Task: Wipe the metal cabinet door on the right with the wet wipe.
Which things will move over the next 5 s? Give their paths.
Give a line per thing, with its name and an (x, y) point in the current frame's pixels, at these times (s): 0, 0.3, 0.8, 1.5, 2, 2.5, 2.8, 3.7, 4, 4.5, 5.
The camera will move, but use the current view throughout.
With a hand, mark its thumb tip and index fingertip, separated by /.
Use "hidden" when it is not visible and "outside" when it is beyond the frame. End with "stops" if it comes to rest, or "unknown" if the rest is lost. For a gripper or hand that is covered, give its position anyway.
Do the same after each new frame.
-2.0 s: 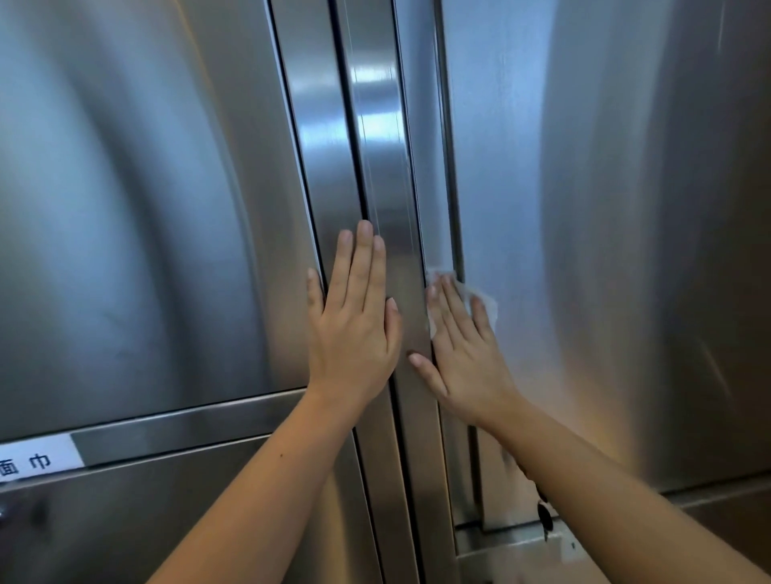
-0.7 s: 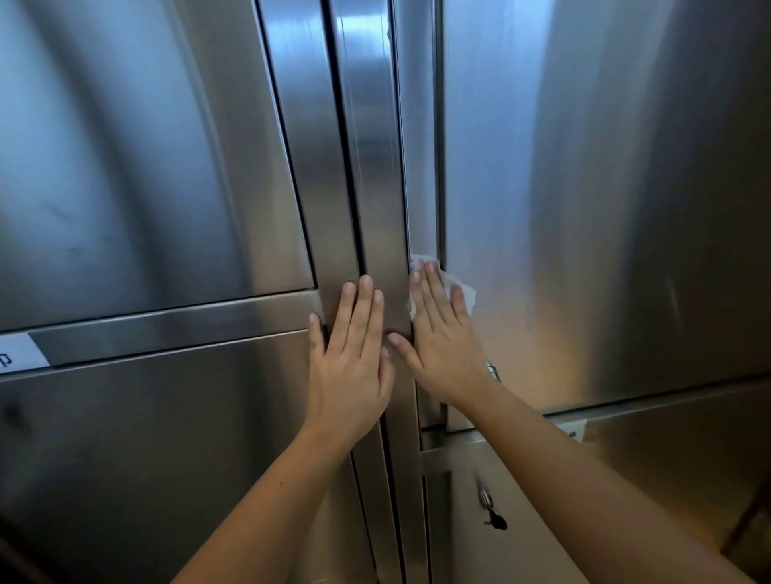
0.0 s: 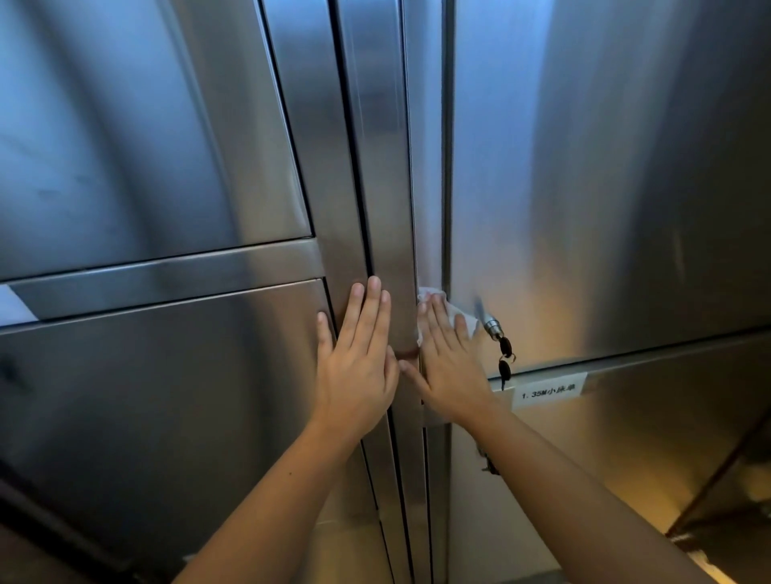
white wet wipe: (445, 315) (444, 374) (446, 391) (444, 394) (445, 399) (461, 430) (460, 424) (462, 428) (460, 443) stops
left hand: (387, 342)/(379, 289) (383, 345)/(379, 293) (381, 361)/(380, 310) (401, 397)/(386, 356) (402, 425)/(391, 395) (415, 445)/(402, 416) stops
right hand: (396, 354)/(421, 299) (405, 414)/(423, 361) (405, 431)/(425, 377) (418, 443)/(425, 388) (418, 430)/(426, 386) (423, 445)/(447, 426) (433, 449)/(443, 409) (428, 447)/(445, 410) (427, 460)/(446, 423) (428, 455)/(449, 421) (428, 456)/(446, 414)

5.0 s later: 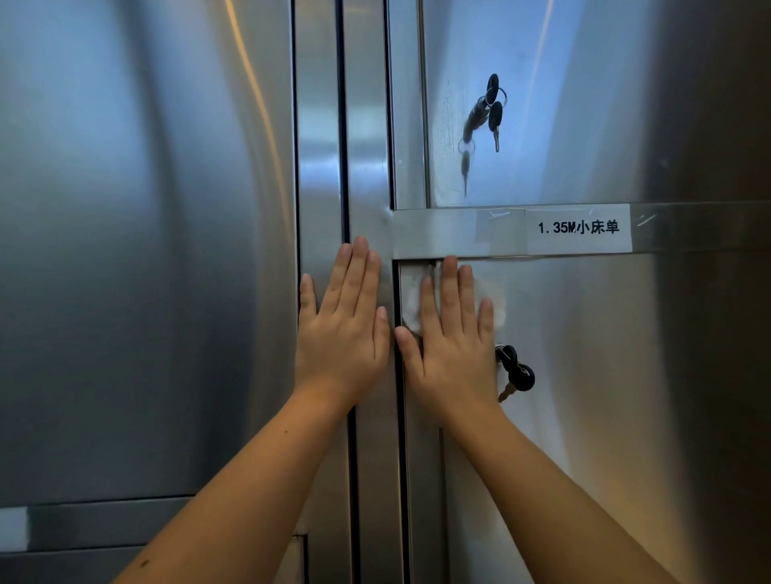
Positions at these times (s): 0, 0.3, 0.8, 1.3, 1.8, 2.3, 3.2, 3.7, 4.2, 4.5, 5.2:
white wet wipe: (453, 302) (453, 297) (454, 307) (454, 359) (458, 425) (460, 441) (458, 489) outside outside outside outside
left hand: (379, 307)/(367, 250) (378, 305)/(366, 250) (382, 306)/(367, 249) (391, 327)/(369, 268) (406, 411)/(367, 340) (408, 433)/(367, 359) (406, 442)/(370, 368) (412, 564)/(371, 503) outside outside outside
right hand: (399, 321)/(432, 273) (403, 311)/(429, 258) (404, 322)/(429, 268) (403, 379)/(430, 324) (405, 452)/(436, 388) (408, 471)/(434, 404) (414, 523)/(438, 454) outside/(444, 568) outside outside outside

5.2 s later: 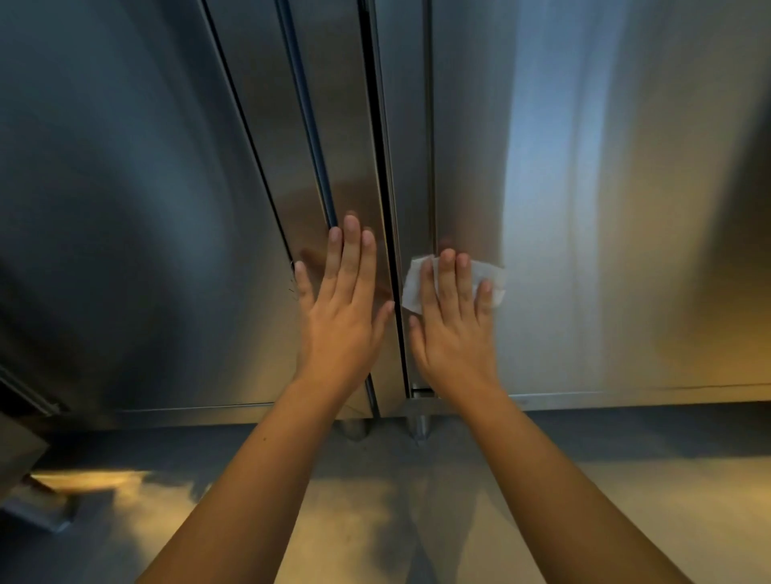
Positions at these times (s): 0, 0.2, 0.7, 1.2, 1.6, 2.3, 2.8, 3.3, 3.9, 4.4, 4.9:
white wet wipe: (453, 284) (452, 288) (453, 341) (451, 382) (449, 372) (453, 132) outside hidden hidden hidden hidden
left hand: (388, 299)/(366, 232) (389, 299)/(354, 232) (414, 302)/(353, 222) (413, 300)/(348, 229) (413, 301)/(351, 228) (340, 82)/outside outside unknown
right hand: (414, 308)/(439, 254) (413, 311)/(438, 262) (419, 360)/(439, 317) (422, 403)/(435, 363) (428, 394)/(430, 354) (403, 171)/(437, 74) outside unknown

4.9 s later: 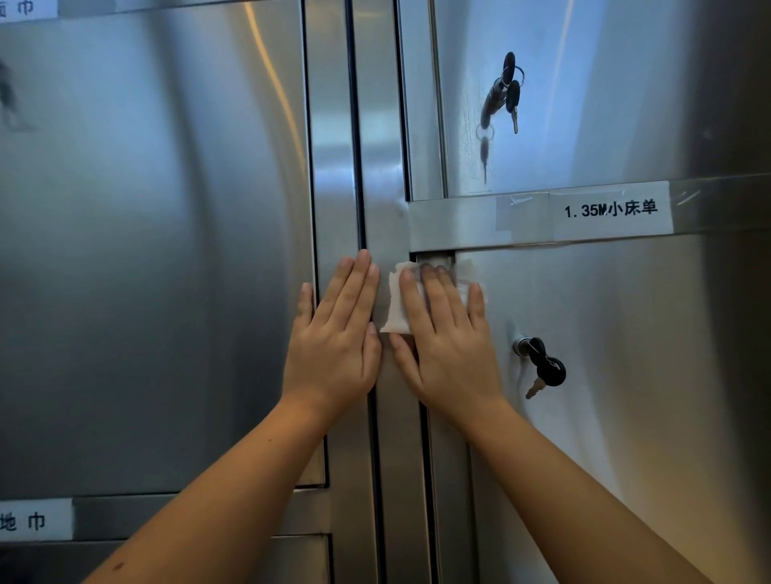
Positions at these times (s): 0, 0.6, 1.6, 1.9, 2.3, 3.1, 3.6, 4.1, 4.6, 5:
white wet wipe: (430, 297) (425, 299) (420, 293) (427, 325) (423, 341) (416, 294) (427, 384) (426, 365) (417, 311) (421, 338)
left hand: (369, 318)/(368, 265) (367, 321)/(368, 263) (368, 324)/(368, 265) (370, 322)/(368, 264) (369, 322)/(368, 264) (372, 326)/(370, 267) (379, 392)/(372, 335) (379, 426)/(370, 365) (377, 428)/(373, 367) (378, 432)/(373, 371)
right hand: (395, 323)/(413, 270) (384, 335)/(399, 270) (379, 332)/(399, 264) (384, 359)/(401, 293) (384, 372)/(402, 308) (379, 327)/(397, 263) (387, 416)/(405, 351) (387, 403)/(402, 335) (381, 351)/(401, 280) (382, 377)/(402, 309)

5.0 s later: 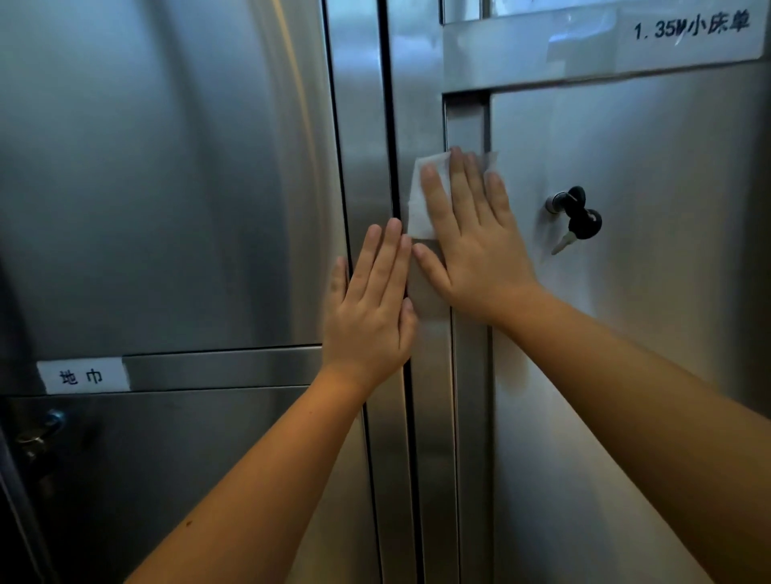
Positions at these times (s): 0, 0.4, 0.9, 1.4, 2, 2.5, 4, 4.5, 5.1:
white wet wipe: (452, 195) (459, 282) (464, 408) (463, 405) (465, 464) (467, 548) outside outside outside
left hand: (405, 294)/(399, 234) (416, 380)/(407, 329) (413, 441)/(406, 394) (414, 447)/(410, 398) (420, 520)/(406, 477) outside/(410, 537) outside/(414, 572) outside/(409, 577) outside/(406, 583)
right hand: (410, 236)/(431, 165) (418, 315)/(433, 254) (428, 434)/(446, 378) (426, 433)/(450, 374) (428, 494)/(445, 436) (429, 567)/(447, 523) outside outside outside

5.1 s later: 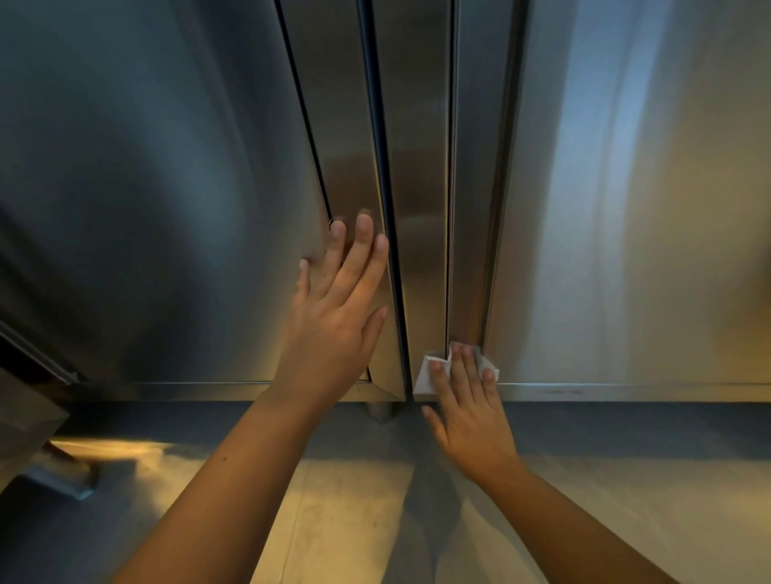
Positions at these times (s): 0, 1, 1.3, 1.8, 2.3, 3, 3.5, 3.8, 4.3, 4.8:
white wet wipe: (455, 372) (455, 374) (454, 279) (466, 21) hidden hidden hidden hidden hidden hidden
left hand: (381, 301)/(372, 232) (385, 301)/(372, 231) (384, 264)/(367, 189) outside unknown
right hand: (427, 398)/(442, 345) (431, 399)/(444, 347) (406, 311)/(439, 240) (398, 90)/outside unknown

